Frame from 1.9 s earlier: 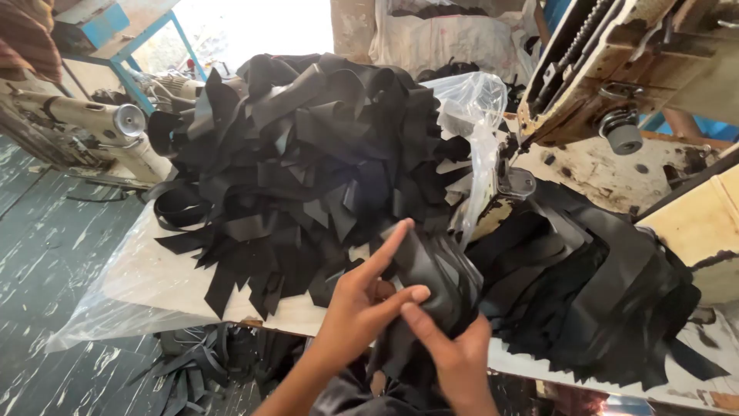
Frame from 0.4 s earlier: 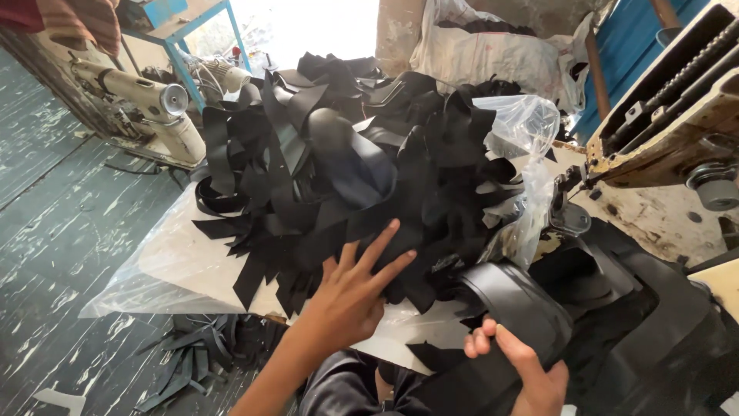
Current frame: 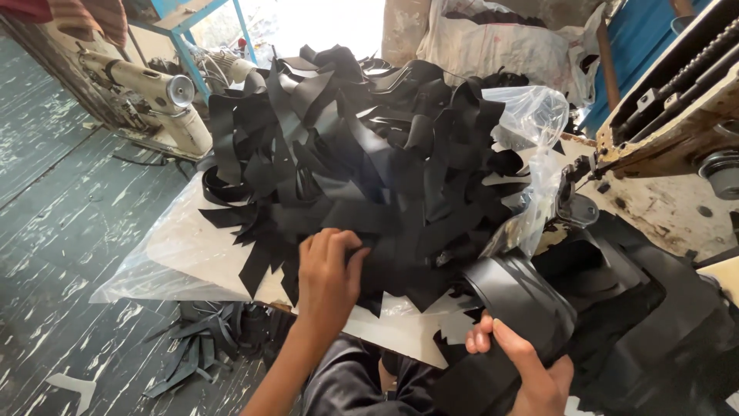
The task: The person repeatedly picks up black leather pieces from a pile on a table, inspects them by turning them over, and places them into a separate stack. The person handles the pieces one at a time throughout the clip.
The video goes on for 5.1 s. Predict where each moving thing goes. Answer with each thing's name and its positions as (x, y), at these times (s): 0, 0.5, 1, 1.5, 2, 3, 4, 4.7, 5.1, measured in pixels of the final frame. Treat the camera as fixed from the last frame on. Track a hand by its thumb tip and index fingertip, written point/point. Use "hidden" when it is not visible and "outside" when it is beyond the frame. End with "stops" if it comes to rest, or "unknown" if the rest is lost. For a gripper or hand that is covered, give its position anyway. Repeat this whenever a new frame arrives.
bundle of black leather pieces: (522, 306) (522, 310) (522, 317) (505, 306) (544, 307) (505, 290) (528, 312) (522, 287) (492, 286)
black leather strip: (335, 245) (306, 222) (249, 261) stops
black leather strip: hidden (406, 265) (417, 264) (423, 279) hidden hidden hidden hidden hidden
black leather strip: hidden hidden hidden hidden (401, 248) (450, 286) hidden hidden hidden
black leather strip: hidden hidden hidden hidden hidden hidden (407, 246) (448, 240) (458, 276)
left hand: (363, 251)/(356, 244) (306, 237)/(302, 208) (405, 291)/(397, 245) (405, 303)/(412, 257) (415, 264)/(372, 231) (428, 329)/(444, 249) (409, 259)/(383, 245) (445, 289)/(423, 184) (469, 299)/(450, 214)
right hand: (499, 329)/(495, 316) (498, 334)/(495, 316) (499, 333)/(491, 321) (478, 316)/(479, 301) (528, 332)/(532, 302) (482, 310)/(488, 298) (501, 328)/(499, 316) (489, 301)/(511, 281) (464, 326)/(470, 293)

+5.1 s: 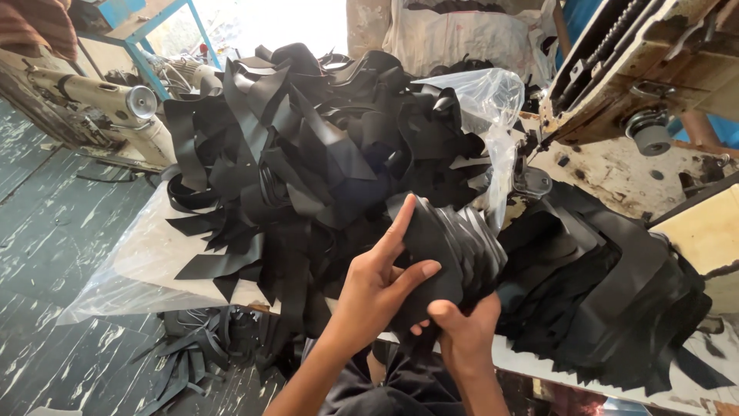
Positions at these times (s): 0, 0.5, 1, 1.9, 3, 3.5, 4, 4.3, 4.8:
bundle of black leather pieces: (456, 260) (524, 293) (679, 273) (561, 274) stops
bundle of black leather pieces: hidden hidden hidden hidden (375, 221) (422, 261) (431, 281) (437, 284) (409, 286)
left hand: (434, 274)/(411, 195) (435, 352)/(442, 317) (664, 249)/(652, 249) (295, 233)/(291, 221) (354, 241)/(354, 213) (411, 281)/(411, 235) (430, 290)/(417, 261) (399, 279)/(406, 252) (379, 295)/(390, 245)
right hand: (435, 302)/(440, 271) (512, 346)/(500, 303) (675, 329)/(689, 281) unknown

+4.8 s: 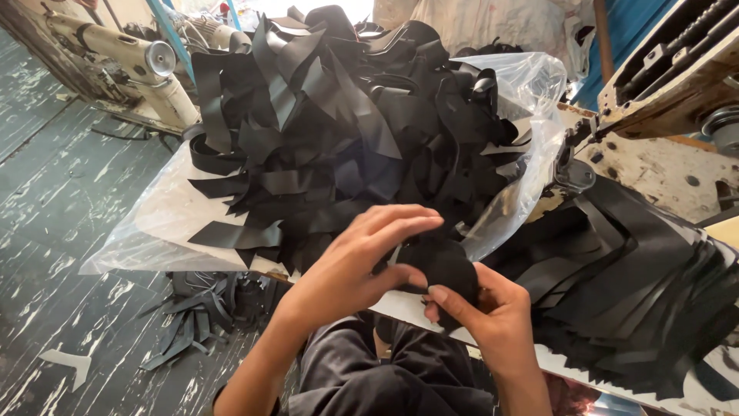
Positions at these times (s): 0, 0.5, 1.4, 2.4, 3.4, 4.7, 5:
bundle of black leather pieces: (445, 272) (488, 291) (469, 240) (493, 260) (456, 267) (479, 263) (528, 252)
black leather strip: (236, 236) (236, 236) (236, 236) (209, 238) (386, 291) hidden hidden
black leather strip: hidden hidden hidden hidden hidden (408, 230) (503, 213)
left hand: (415, 278)/(432, 229) (396, 239)/(405, 219) (428, 283)/(437, 216) (288, 247)/(253, 212) (381, 295)/(385, 275) (437, 321)/(435, 234) (382, 246)/(356, 193)
right hand: (436, 295)/(438, 284) (475, 342)/(460, 303) (446, 248)/(441, 242) (495, 262)/(490, 270) (422, 298)/(424, 280) (480, 288)/(459, 278) (567, 278)/(526, 276)

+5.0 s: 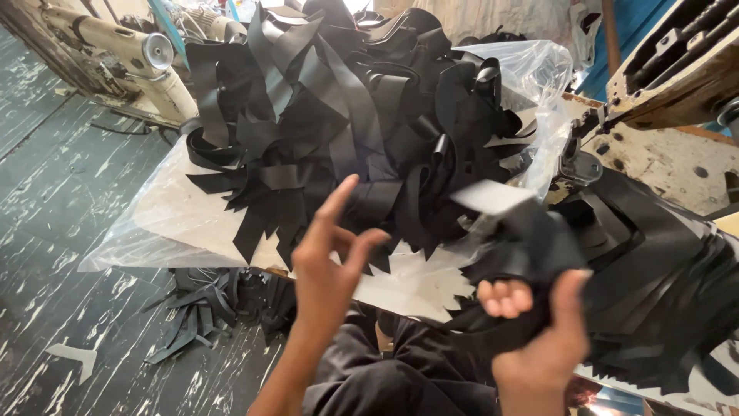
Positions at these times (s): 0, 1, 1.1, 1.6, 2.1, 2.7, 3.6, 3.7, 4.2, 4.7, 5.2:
bundle of black leather pieces: (533, 248) (508, 268) (503, 268) (487, 235) (467, 302) (461, 321) (520, 264) (508, 252) (530, 242) (530, 254) (508, 259)
black leather strip: hidden (401, 269) (411, 255) (464, 211) hidden hidden hidden hidden hidden hidden hidden
black leather strip: hidden hidden hidden hidden hidden hidden (438, 208) (461, 221) hidden hidden hidden
left hand: (383, 243)/(357, 189) (411, 258)/(418, 229) (415, 261)/(416, 248) (468, 325)/(478, 306) (445, 301)/(477, 254) (439, 313)/(469, 273) (420, 214)/(430, 185) (434, 236)/(445, 204) (433, 269)/(430, 213) (397, 249)/(410, 230) (424, 225)/(420, 212)
right hand: (574, 275)/(531, 273) (485, 270)/(479, 262) (478, 270)/(470, 264) (492, 257)/(459, 254) (455, 325)/(439, 305) (438, 341)/(437, 342) (495, 271)/(487, 263) (476, 260)/(473, 252) (526, 250)/(519, 242) (515, 270)/(514, 267) (486, 267)/(480, 262)

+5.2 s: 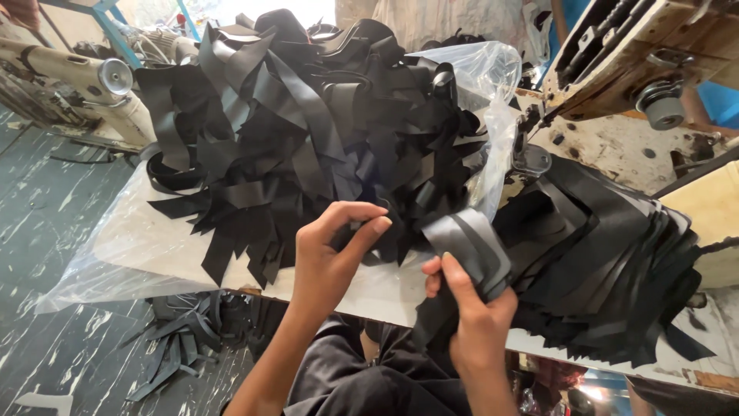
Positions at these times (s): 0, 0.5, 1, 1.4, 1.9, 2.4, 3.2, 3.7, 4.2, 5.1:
bundle of black leather pieces: (471, 254) (470, 253) (511, 255) (496, 260) (434, 265) (433, 266) (463, 264) (442, 262) (494, 259) (528, 281)
black leather strip: (375, 225) (425, 227) hidden hidden hidden hidden hidden hidden hidden hidden
black leather strip: hidden hidden hidden (370, 217) (410, 259) (414, 256) hidden hidden hidden hidden
black leather strip: hidden hidden hidden hidden hidden hidden (355, 237) (381, 251) (409, 294) hidden
left hand: (386, 228)/(381, 216) (418, 283)/(419, 203) (399, 316)/(408, 259) (370, 215)/(366, 209) (419, 256)/(407, 230) (414, 278)/(395, 242) (359, 253)/(356, 238) (380, 287)/(384, 276) (400, 306)/(406, 251) (420, 220)/(427, 182)
right hand: (451, 264)/(446, 260) (463, 263)/(444, 259) (503, 261)/(489, 258) (489, 268)/(479, 265) (389, 318)/(404, 291) (428, 294)/(410, 286) (454, 278)/(448, 265) (405, 302)/(411, 271) (471, 282)/(481, 256) (537, 310)/(531, 293)

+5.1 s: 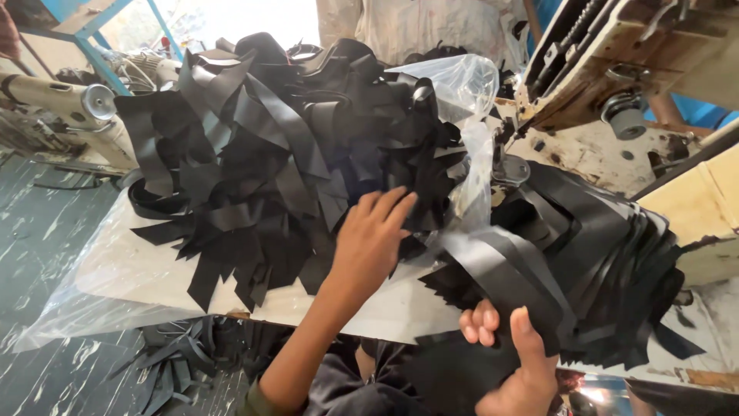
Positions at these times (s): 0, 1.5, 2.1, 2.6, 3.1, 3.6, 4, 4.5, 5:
bundle of black leather pieces: (508, 289) (501, 270) (426, 289) (495, 272) (468, 250) (455, 261) (414, 281) (437, 259) (451, 278)
black leather strip: hidden (376, 227) (397, 267) hidden hidden hidden hidden hidden hidden
black leather strip: hidden hidden hidden (371, 213) (382, 301) (409, 250) hidden hidden hidden
left hand: (404, 232)/(409, 194) (392, 221)/(391, 212) (408, 317)/(407, 302) (363, 193)/(365, 165) (376, 277)/(380, 275) (364, 251)/(366, 251) (392, 251)/(393, 239) (385, 322)/(379, 273) (350, 224)/(351, 203)
right hand: (518, 317)/(511, 300) (483, 290)/(481, 278) (422, 354)/(416, 306) (526, 291)/(505, 273) (448, 247)/(441, 270) (446, 255)/(433, 269) (382, 326)/(392, 293) (427, 287)/(431, 267) (434, 284)/(427, 277)

